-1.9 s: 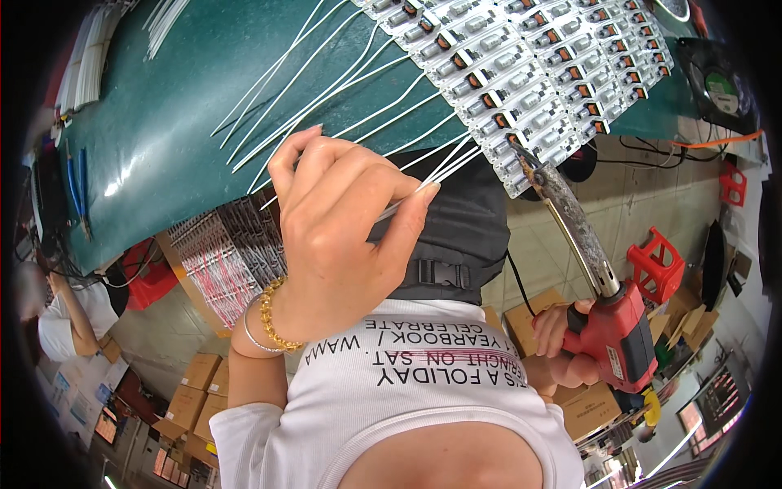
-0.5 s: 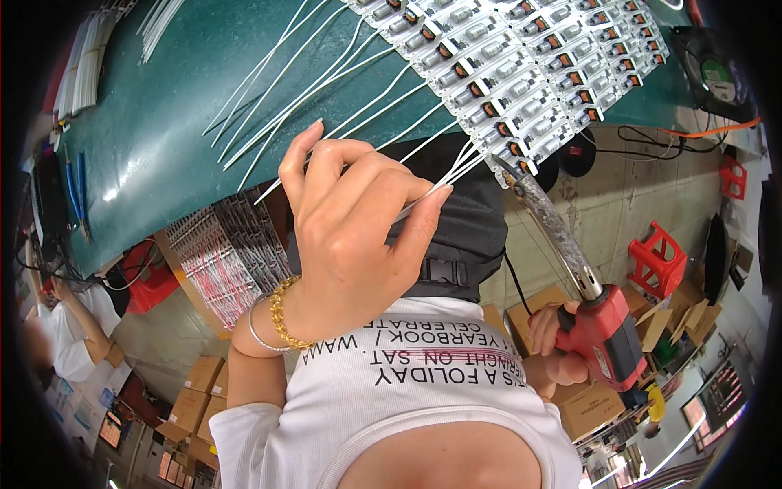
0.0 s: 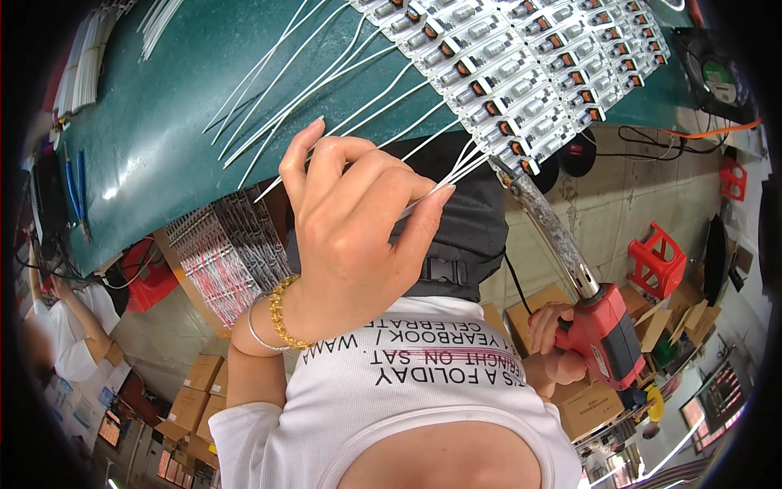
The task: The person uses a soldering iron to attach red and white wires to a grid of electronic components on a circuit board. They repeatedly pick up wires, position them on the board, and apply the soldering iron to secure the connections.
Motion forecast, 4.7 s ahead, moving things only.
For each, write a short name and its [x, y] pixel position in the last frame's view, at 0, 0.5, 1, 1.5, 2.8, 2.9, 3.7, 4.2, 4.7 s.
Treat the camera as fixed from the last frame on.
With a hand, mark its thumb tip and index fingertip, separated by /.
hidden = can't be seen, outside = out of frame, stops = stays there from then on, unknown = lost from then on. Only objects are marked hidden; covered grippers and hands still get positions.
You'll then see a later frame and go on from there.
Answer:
red soldering gun: [594, 304] [595, 307] [596, 309] [595, 311] [593, 316] [600, 313] [644, 217] [659, 189] [667, 184]
bunch of white wires: hidden [434, 189] [433, 189] [433, 189] [452, 200] [447, 200] outside hidden hidden
right hand: [574, 384]/[572, 303] [576, 388]/[572, 301] [579, 389]/[573, 301] [583, 391]/[577, 299] [575, 386]/[572, 306] [581, 388]/[575, 302] [630, 307]/[607, 211] [643, 285]/[619, 189] [648, 274]/[623, 185]

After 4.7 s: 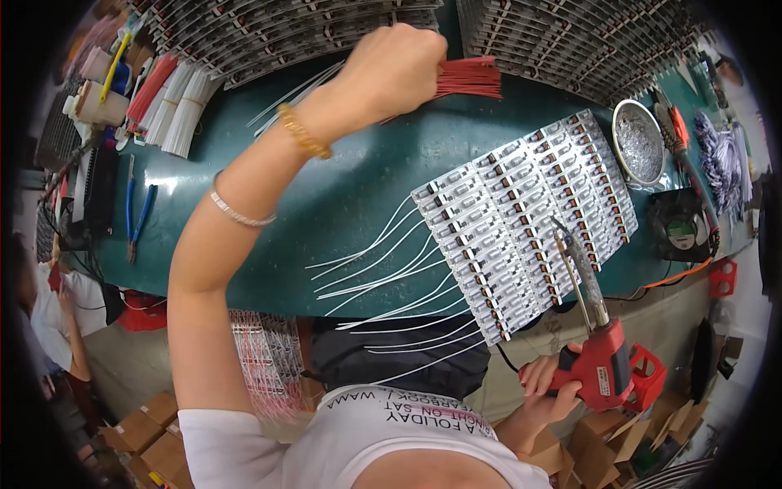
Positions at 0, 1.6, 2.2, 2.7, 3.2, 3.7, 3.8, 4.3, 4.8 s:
red soldering gun: [601, 335] [558, 313] [564, 329] [549, 332] [547, 329] [564, 332] [565, 334] [554, 348] [559, 345]
bunch of red wires: [422, 98] hidden [384, 240] [386, 240] [387, 240] [377, 222] [384, 233] [397, 247] [398, 247]
right hand: [578, 391]/[571, 337] [537, 396]/[523, 327] [556, 426]/[535, 343] [517, 416]/[519, 349] [526, 415]/[525, 342] [549, 420]/[533, 338] [547, 421]/[533, 339] [519, 429]/[523, 365] [546, 434]/[533, 354]

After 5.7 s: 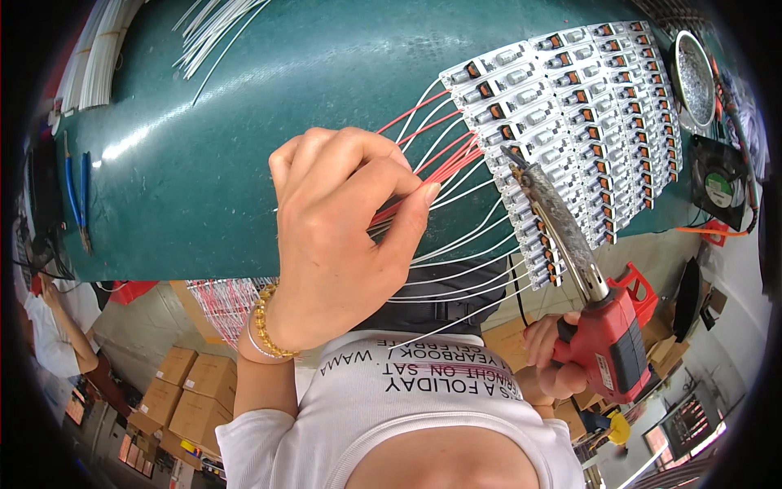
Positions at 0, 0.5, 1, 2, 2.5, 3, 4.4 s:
red soldering gun: [600, 304] [602, 317] [581, 316] [580, 322] [590, 326] [586, 329] [587, 338]
bunch of red wires: [429, 189] [437, 204] [440, 203] [449, 220] [452, 218] [460, 236] [477, 242]
right hand: [568, 392]/[565, 312] [576, 408]/[569, 318] [559, 397]/[553, 323] [541, 390]/[546, 329] [569, 413]/[566, 328] [552, 404]/[558, 331] [556, 408]/[557, 337]

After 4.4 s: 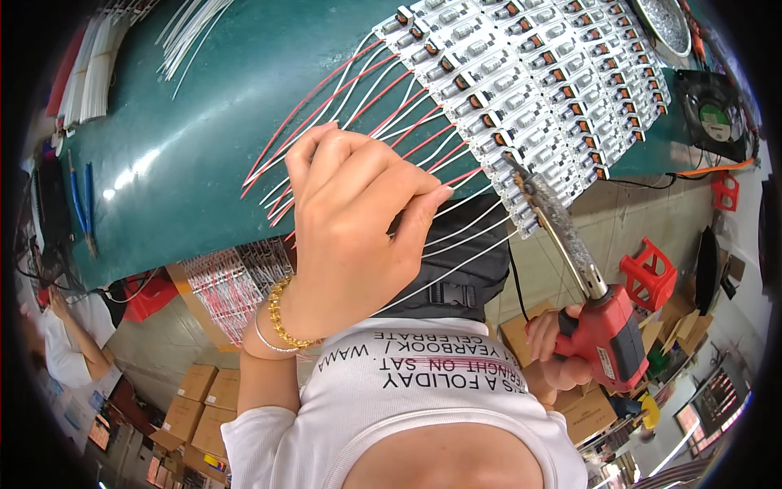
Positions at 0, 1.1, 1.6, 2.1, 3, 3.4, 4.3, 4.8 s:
red soldering gun: [600, 303] [618, 277] [621, 255] [627, 267] [580, 303] [593, 308] [583, 316] [598, 319]
bunch of red wires: hidden hidden outside outside [430, 198] [430, 198] [448, 210] [447, 208]
left hand: [428, 191]/[426, 190] [399, 94]/[399, 80] outside [379, 1]/outside [426, 204]/[412, 211] [427, 203]/[414, 211] [444, 215]/[435, 219] [442, 213]/[435, 216]
right hand: [573, 387]/[567, 306] [603, 355]/[581, 269] [612, 328]/[589, 256] [608, 346]/[587, 268] [578, 387]/[568, 311] [575, 392]/[566, 315] [563, 392]/[556, 315] [578, 396]/[570, 313]

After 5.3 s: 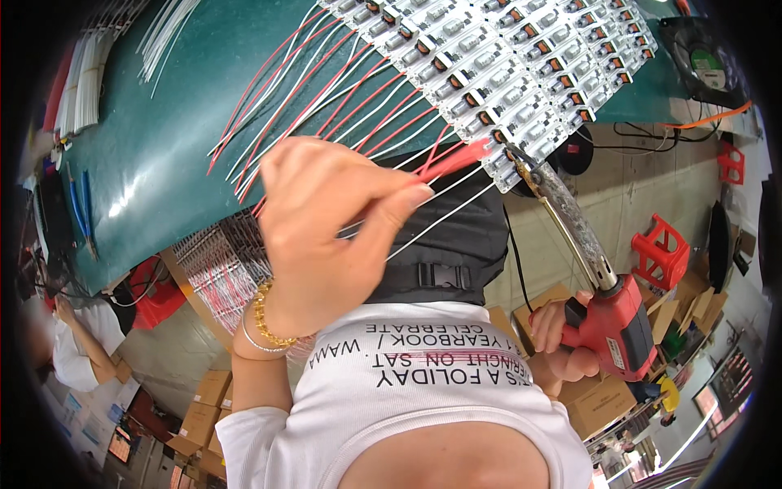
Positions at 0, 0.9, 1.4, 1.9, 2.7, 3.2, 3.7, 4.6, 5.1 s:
red soldering gun: [608, 295] [600, 298] [609, 309] [589, 299] [610, 314] [587, 314] [619, 309] [613, 74] [604, 76]
bunch of red wires: [422, 178] [426, 188] [441, 199] [429, 196] [449, 209] [449, 209] [451, 209] outside outside
left hand: [409, 191]/[401, 190] [419, 197]/[412, 197] [429, 206]/[425, 210] [422, 203]/[417, 209] [447, 220]/[438, 226] [444, 216]/[437, 227] [441, 218]/[437, 216] outside outside
right hand: [587, 379]/[573, 295] [586, 383]/[571, 293] [589, 389]/[576, 294] [570, 370]/[566, 304] [594, 388]/[579, 305] [572, 378]/[565, 308] [600, 385]/[587, 294] [666, 167]/[595, 120] [651, 162]/[590, 131]

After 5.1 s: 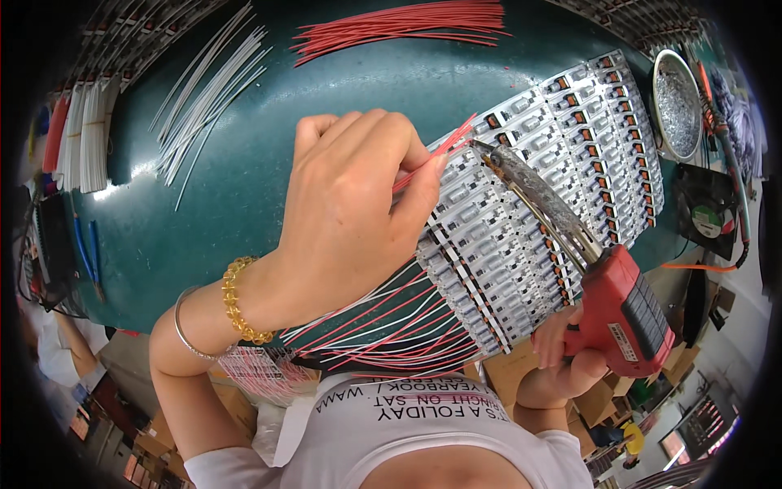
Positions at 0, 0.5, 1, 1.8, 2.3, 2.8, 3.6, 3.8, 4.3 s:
red soldering gun: [600, 268] [605, 268] [609, 275] [612, 289] [591, 287] [605, 288] [590, 307] [604, 306] [602, 318]
bunch of red wires: [430, 156] [428, 158] [431, 157] [442, 175] [445, 179] [441, 178] [459, 199] [458, 200] [466, 216]
left hand: [429, 165]/[411, 173] [429, 167]/[411, 175] [430, 166]/[413, 173] [439, 184]/[424, 197] [443, 185]/[426, 198] [440, 184]/[422, 196] [442, 204]/[443, 204] [440, 206]/[438, 206] [448, 221]/[445, 225]
right hand: [597, 364]/[571, 301] [600, 370]/[574, 293] [605, 374]/[580, 286] [603, 391]/[575, 295] [588, 380]/[558, 311] [594, 382]/[571, 295] [579, 393]/[565, 314] [585, 397]/[566, 313] [579, 409]/[568, 320]

